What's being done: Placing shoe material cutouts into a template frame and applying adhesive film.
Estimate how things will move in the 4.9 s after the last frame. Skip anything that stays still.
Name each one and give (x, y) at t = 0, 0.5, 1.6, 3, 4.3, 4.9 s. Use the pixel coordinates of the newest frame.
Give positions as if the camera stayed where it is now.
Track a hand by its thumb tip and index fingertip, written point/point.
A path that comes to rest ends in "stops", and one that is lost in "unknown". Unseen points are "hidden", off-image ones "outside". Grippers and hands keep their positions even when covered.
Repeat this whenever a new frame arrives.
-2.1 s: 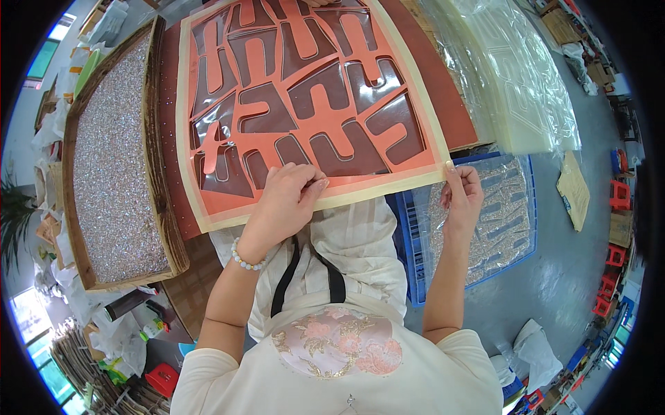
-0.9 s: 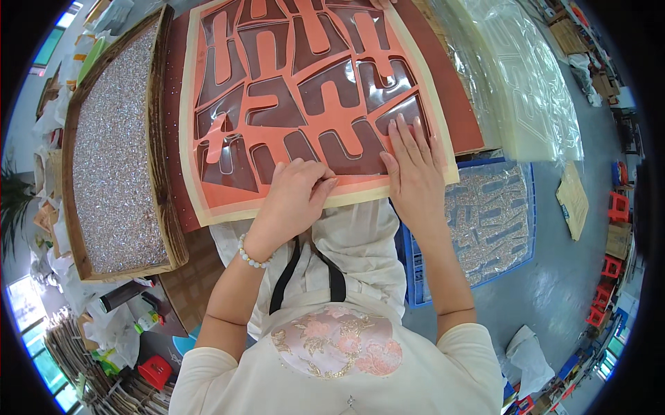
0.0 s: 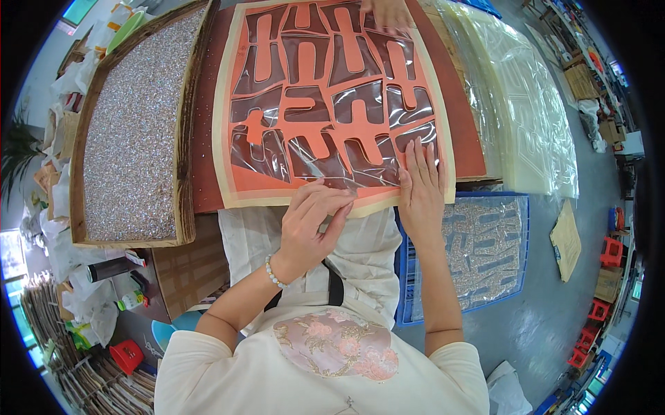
left hand: (345, 204)/(347, 198) (366, 149)/(367, 115) (240, 125)/(231, 98) (236, 149)/(233, 156) (239, 149)/(234, 154) (235, 162)/(230, 168)

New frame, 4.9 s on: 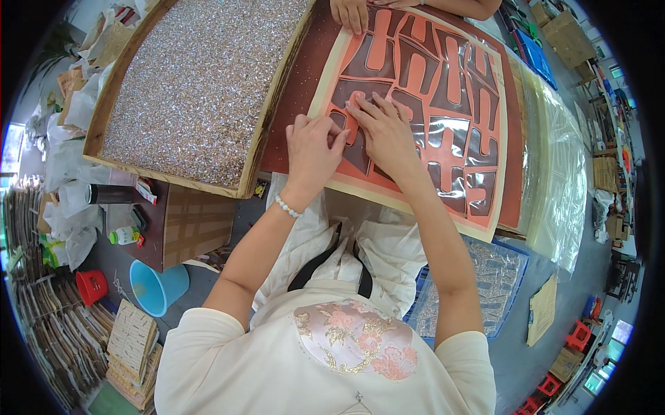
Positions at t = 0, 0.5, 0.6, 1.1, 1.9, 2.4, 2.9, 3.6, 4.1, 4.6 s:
left hand: (342, 133)/(335, 136) (313, 132)/(301, 126) (313, 132)/(300, 132) (310, 146)/(295, 152) (299, 155)/(295, 165) (293, 155)/(295, 160) (289, 153)/(297, 160) (317, 165)/(314, 165) (311, 167)/(312, 168) (311, 166)/(313, 163)
right hand: (367, 126)/(353, 104) (359, 152)/(348, 124) (356, 158)/(346, 130) (360, 156)/(339, 134) (316, 180)/(340, 139) (307, 178)/(312, 163) (310, 168)/(312, 161) (329, 150)/(324, 151) (321, 156)/(318, 158) (326, 155)/(323, 156)

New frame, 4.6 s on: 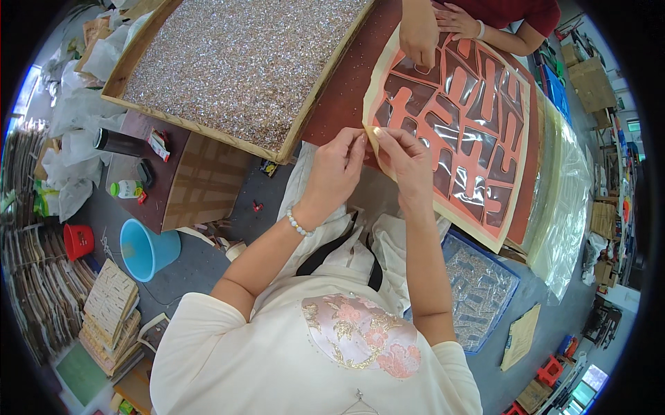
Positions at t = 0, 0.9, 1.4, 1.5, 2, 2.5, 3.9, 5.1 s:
left hand: (364, 141)/(364, 139) (367, 148)/(364, 146) (356, 151)/(352, 156) (355, 152)/(352, 155) (359, 146)/(362, 150) (364, 141)/(366, 150) (345, 157)/(342, 143) (337, 160)/(346, 150)
right hand: (382, 133)/(376, 134) (380, 139)/(379, 137) (369, 147)/(368, 141) (367, 147)/(367, 142) (370, 141)/(370, 142) (375, 140)/(372, 141) (368, 140)/(373, 144) (381, 130)/(384, 101)

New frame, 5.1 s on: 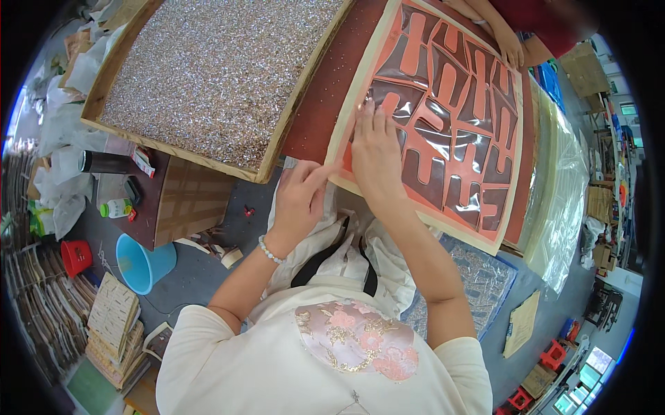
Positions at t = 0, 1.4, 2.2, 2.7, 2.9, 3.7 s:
left hand: (321, 177)/(329, 166) (418, 104)/(421, 84) (435, 91)/(437, 76) (453, 96)/(458, 88) (459, 99)/(460, 80) (464, 125)/(458, 72)
right hand: (365, 139)/(367, 107) (420, 126)/(432, 116) (414, 105)/(437, 96) (419, 107)/(435, 99) (431, 113)/(434, 102) (485, 157)/(492, 139)

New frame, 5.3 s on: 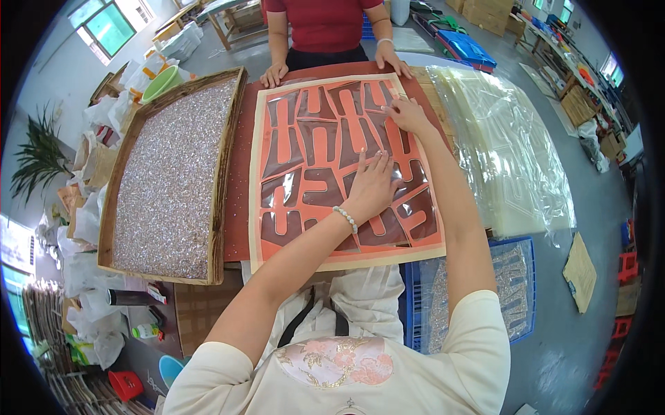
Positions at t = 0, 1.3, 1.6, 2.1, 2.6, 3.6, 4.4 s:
orange cutout template sheet with taped border and clear film: (341, 166) (341, 166) (341, 166) (341, 166) (332, 175) (313, 159) (167, 130)
left hand: (398, 181)/(388, 158) (389, 175)/(386, 155) (371, 219)/(375, 192) (354, 267)/(352, 236) (306, 308)/(297, 282) (194, 269)/(200, 278) (61, 208)/(76, 198)
right hand: (384, 111)/(393, 110) (398, 143)/(390, 129) (403, 176)/(392, 161) (442, 223)/(440, 215) (432, 249)/(424, 257) (391, 231)/(383, 237) (231, 225)/(233, 222)

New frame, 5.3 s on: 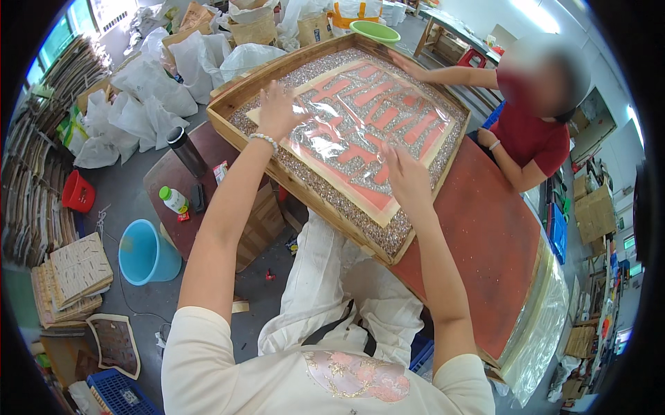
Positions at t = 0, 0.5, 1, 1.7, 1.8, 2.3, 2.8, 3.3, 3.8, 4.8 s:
left hand: (308, 121)/(288, 95) (335, 104)/(323, 85) (336, 108)/(323, 92) (326, 99)/(309, 77) (321, 108)/(296, 91) (327, 126)/(300, 111) (285, 85)/(294, 78) (283, 86)/(283, 85) (295, 92)/(293, 92) (330, 122)/(309, 106)
right hand: (383, 158)/(384, 161) (352, 121)/(360, 105) (354, 101)/(358, 96) (390, 132)/(408, 118) (402, 129)/(425, 121) (375, 159)/(386, 137) (358, 122)/(356, 116) (325, 124)/(330, 101) (305, 138)/(306, 125) (354, 168)/(357, 147)

